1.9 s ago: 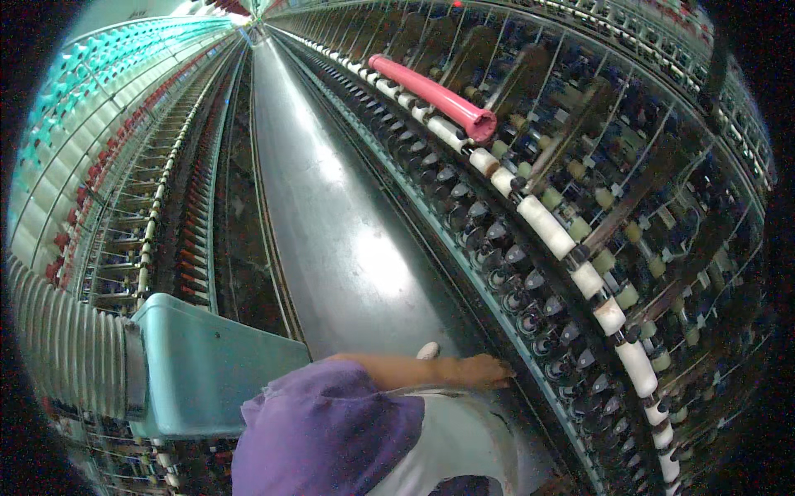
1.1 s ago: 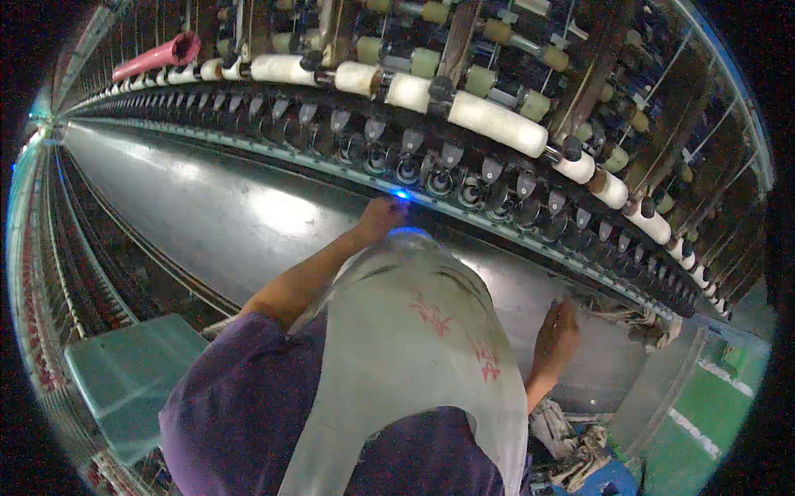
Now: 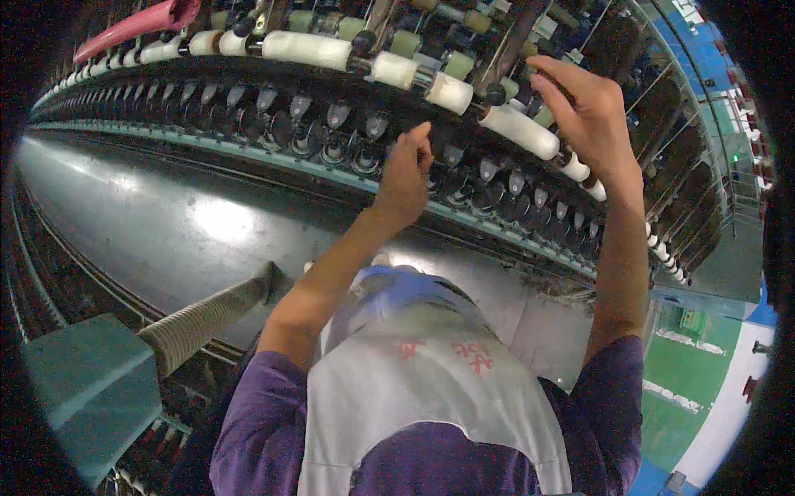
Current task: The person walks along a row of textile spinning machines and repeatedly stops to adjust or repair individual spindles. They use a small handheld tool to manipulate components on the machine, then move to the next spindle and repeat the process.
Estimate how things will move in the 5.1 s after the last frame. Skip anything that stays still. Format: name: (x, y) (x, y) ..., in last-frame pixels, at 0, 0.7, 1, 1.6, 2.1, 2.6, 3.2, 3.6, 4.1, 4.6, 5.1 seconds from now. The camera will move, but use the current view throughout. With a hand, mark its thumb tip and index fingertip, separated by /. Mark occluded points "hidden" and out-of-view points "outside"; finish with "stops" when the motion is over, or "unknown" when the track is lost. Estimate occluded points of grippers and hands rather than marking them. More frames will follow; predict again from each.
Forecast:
white yarn bobbin on a dark blue tube: (373, 198) (340, 243) (358, 260) (354, 258) (328, 276) (340, 267) (357, 275) (321, 218) (200, 250) (196, 233) (297, 179)
left hand: (417, 161)/(421, 132) (285, 167)/(297, 158) (320, 165)/(334, 159) (342, 163)/(362, 155) (303, 187)/(323, 179) (329, 181)/(352, 178) (359, 212)/(378, 219) (328, 232)/(322, 227) (201, 214)/(208, 220) (191, 196)/(197, 207) (278, 183)/(276, 170)
right hand: (539, 81)/(537, 64) (463, 40)/(470, 39) (449, 37)/(462, 42) (490, 27)/(485, 20) (460, 41)/(464, 46) (343, 236)/(351, 245) (393, 207)/(396, 202) (515, 175)/(510, 175) (448, 233)/(447, 224) (412, 191)/(405, 175) (478, 214)/(461, 206)

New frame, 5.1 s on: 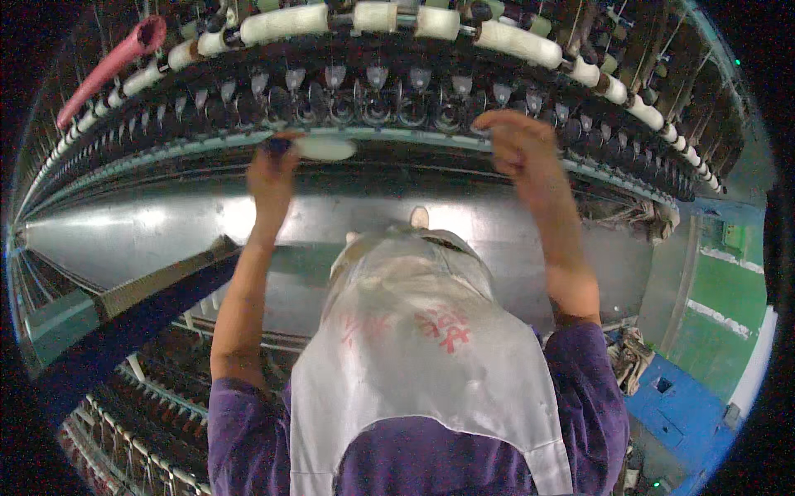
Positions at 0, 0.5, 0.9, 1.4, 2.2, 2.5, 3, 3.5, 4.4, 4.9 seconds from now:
white yarn bobbin on a dark blue tube: (313, 148) (413, 106) (412, 107) (412, 107) hidden hidden hidden hidden hidden hidden
left hand: (295, 156)/(290, 144) (415, 111)/(411, 96) (426, 107)/(418, 91) (416, 110)/(411, 101) (364, 245)/(360, 233) (322, 282)/(323, 281) (324, 307)/(324, 304) (304, 310)/(310, 307) (309, 305)/(313, 304) (296, 314)/(302, 315)
right hand: (500, 133)/(482, 129) (620, 140)/(595, 115) (657, 68)/(622, 25) unknown

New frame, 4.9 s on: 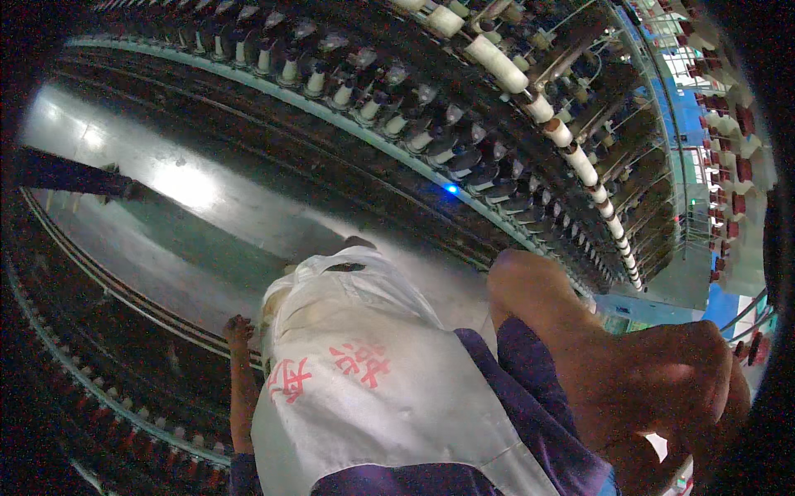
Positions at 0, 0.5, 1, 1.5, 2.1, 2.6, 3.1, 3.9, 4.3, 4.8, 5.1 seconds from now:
left hand: (238, 311)/(243, 314) (134, 164)/(139, 160) (62, 206)/(63, 204) unknown

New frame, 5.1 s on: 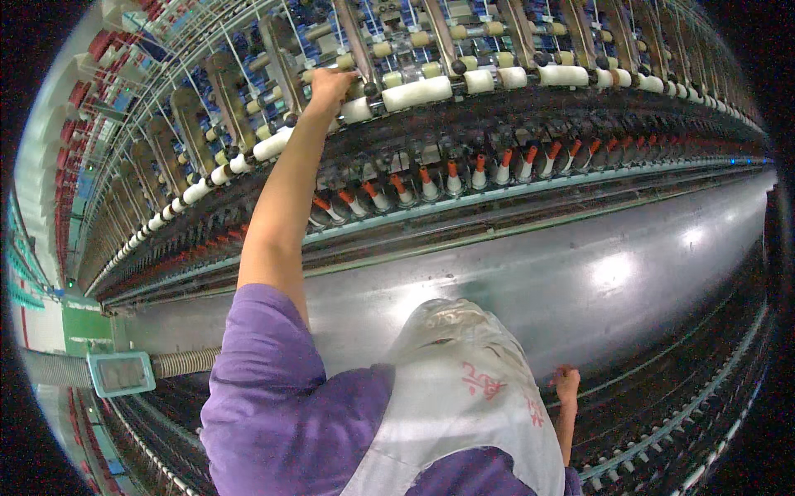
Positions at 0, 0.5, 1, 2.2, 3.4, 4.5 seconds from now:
left hand: (354, 76)/(350, 79) (356, 79)/(346, 86) (341, 81)/(336, 88) (669, 315)/(676, 311) (726, 307)/(726, 312) (719, 305)/(721, 303)
right hand: (560, 372)/(560, 370) (555, 380)/(556, 384) (549, 381)/(550, 383) (688, 414)/(687, 414) unknown

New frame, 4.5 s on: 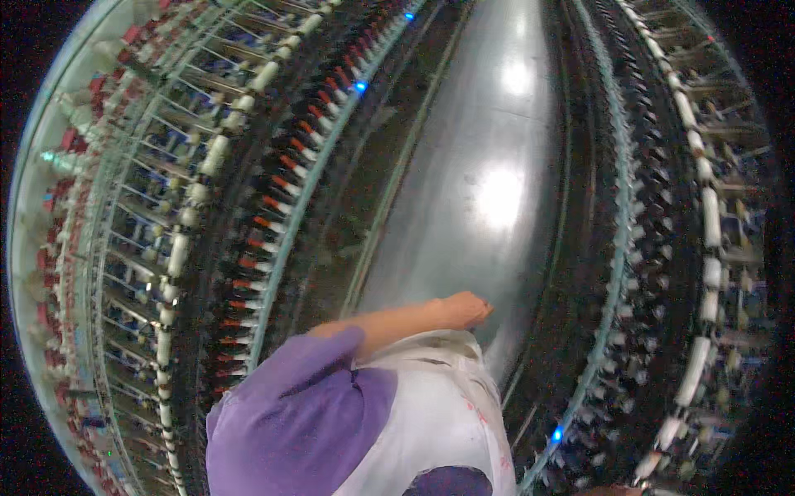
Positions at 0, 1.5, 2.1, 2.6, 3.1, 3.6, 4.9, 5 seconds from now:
left hand: (478, 324)/(481, 314) (256, 39)/(250, 40) (278, 45)/(280, 43) (271, 62)/(271, 63) outside outside outside outside
right hand: (626, 452)/(635, 453) (441, 50)/(441, 45) (432, 46)/(432, 44) (409, 12)/(411, 14) (392, 7)/(392, 7) (505, 61)/(508, 63) (407, 15)/(405, 16) (407, 19)/(404, 21)

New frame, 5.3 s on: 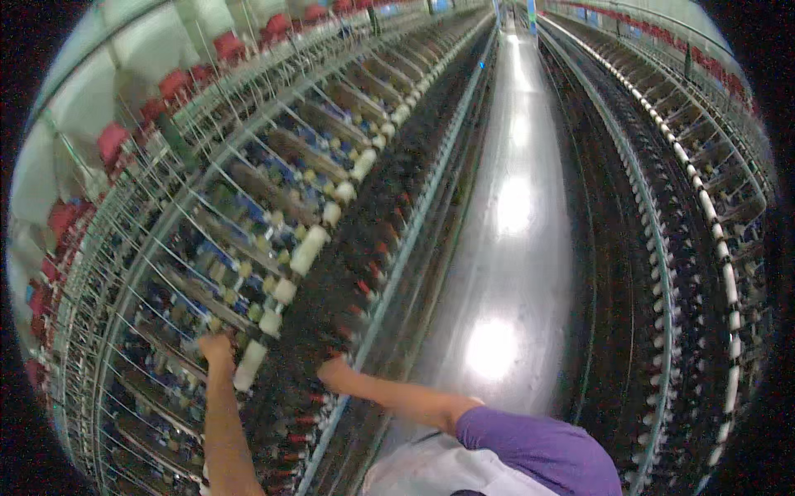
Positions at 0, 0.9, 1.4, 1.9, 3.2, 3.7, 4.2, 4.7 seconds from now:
left hand: (222, 336)/(223, 346) (217, 328)/(219, 342) (218, 329)/(213, 346) (329, 301)/(321, 290) (377, 64)/(375, 66) (349, 79)/(344, 77) (398, 95)/(393, 96) (391, 106)/(390, 107)
right hand: (330, 378)/(330, 375) (297, 378)/(298, 382) (383, 393)/(382, 390) (541, 388)/(544, 387) (558, 214)/(560, 215) (482, 99)/(479, 97) (392, 58)/(394, 58) (385, 60)/(386, 60)

